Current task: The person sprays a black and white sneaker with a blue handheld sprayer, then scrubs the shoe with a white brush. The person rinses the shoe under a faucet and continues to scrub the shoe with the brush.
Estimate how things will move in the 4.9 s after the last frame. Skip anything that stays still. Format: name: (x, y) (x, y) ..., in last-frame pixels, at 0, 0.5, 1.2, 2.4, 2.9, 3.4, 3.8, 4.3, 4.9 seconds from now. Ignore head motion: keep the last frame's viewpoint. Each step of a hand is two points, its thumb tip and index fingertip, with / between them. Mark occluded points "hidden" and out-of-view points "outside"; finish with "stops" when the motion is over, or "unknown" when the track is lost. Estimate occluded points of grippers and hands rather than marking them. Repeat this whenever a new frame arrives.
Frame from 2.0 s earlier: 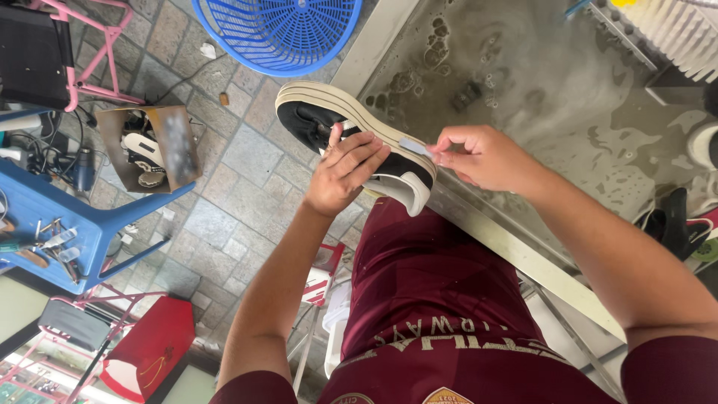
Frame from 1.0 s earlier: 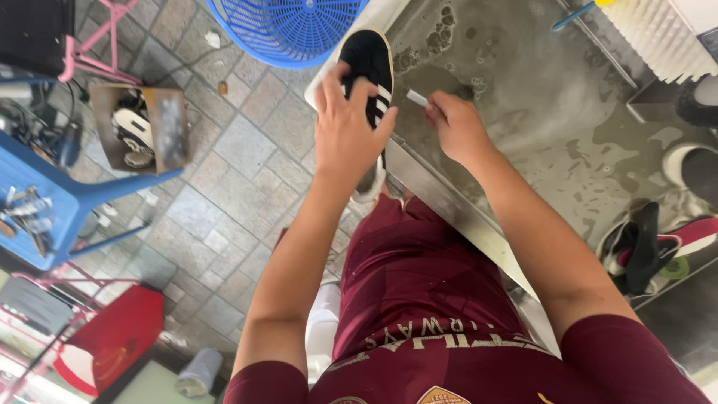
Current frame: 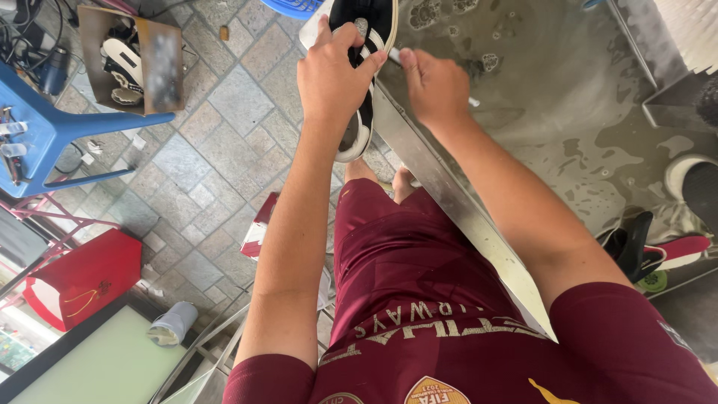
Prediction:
black and white sneaker: (361, 65) (360, 66) (359, 67) (357, 67) (357, 67) (373, 67) (456, 103) (521, 126) (540, 140)
small white brush: (430, 75) (428, 63) (426, 80) (406, 115) (404, 129) (476, 123) (575, 147) (640, 188) (629, 175)
left hand: (383, 55)/(357, 47) (383, 57)/(353, 52) (380, 55)/(349, 64) (376, 56)/(347, 66) (374, 60)/(347, 65) (334, 26)/(362, 23) (406, 48)/(448, 49) (480, 98)/(499, 98) (539, 180)/(547, 163)
right hand: (403, 52)/(408, 73) (411, 49)/(422, 65) (391, 74)/(411, 85) (391, 102)/(390, 105) (386, 123)/(392, 128) (433, 161)/(449, 96) (512, 167)/(545, 144) (577, 183)/(601, 183) (559, 176)/(590, 178)

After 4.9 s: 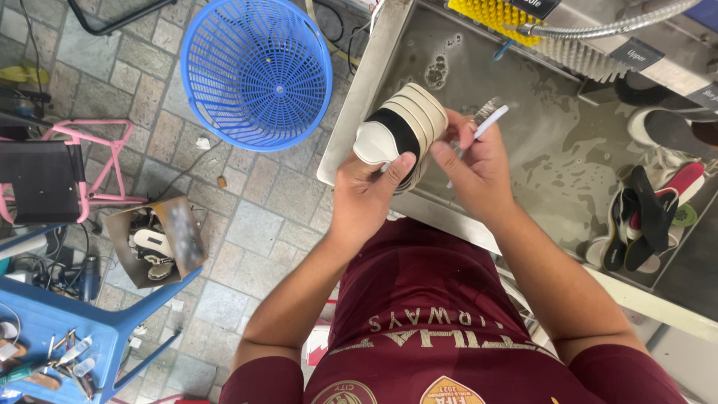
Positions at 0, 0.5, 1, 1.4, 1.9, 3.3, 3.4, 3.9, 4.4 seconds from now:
black and white sneaker: (402, 135) (410, 138) (378, 149) (324, 134) (355, 160) stops
small white brush: (480, 128) (467, 131) (542, 110) hidden hidden (334, 110) (336, 110) (342, 117) (370, 138)
left hand: (408, 159)/(412, 146) (419, 153)/(425, 148) (377, 152)/(375, 141) (301, 129)/(302, 107) (301, 132)/(313, 121) (345, 135)/(342, 131) (346, 136)/(343, 131) (344, 138)/(340, 130) (331, 137)/(327, 127)
right hand: (438, 153)/(459, 143) (446, 146)/(456, 142) (538, 120)/(527, 118) outside unknown

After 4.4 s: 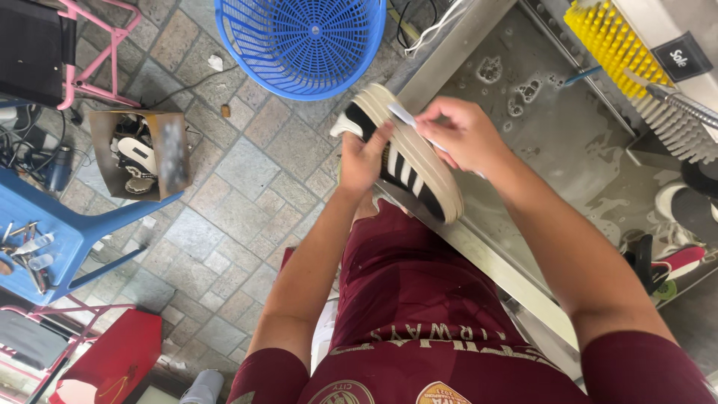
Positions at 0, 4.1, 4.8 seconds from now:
black and white sneaker: (404, 154) (578, 217) (598, 233)
left hand: (388, 122)/(385, 109) (562, 252)/(562, 236) (589, 259)/(594, 257)
right hand: (423, 128)/(422, 132) outside (600, 266)/(607, 257)

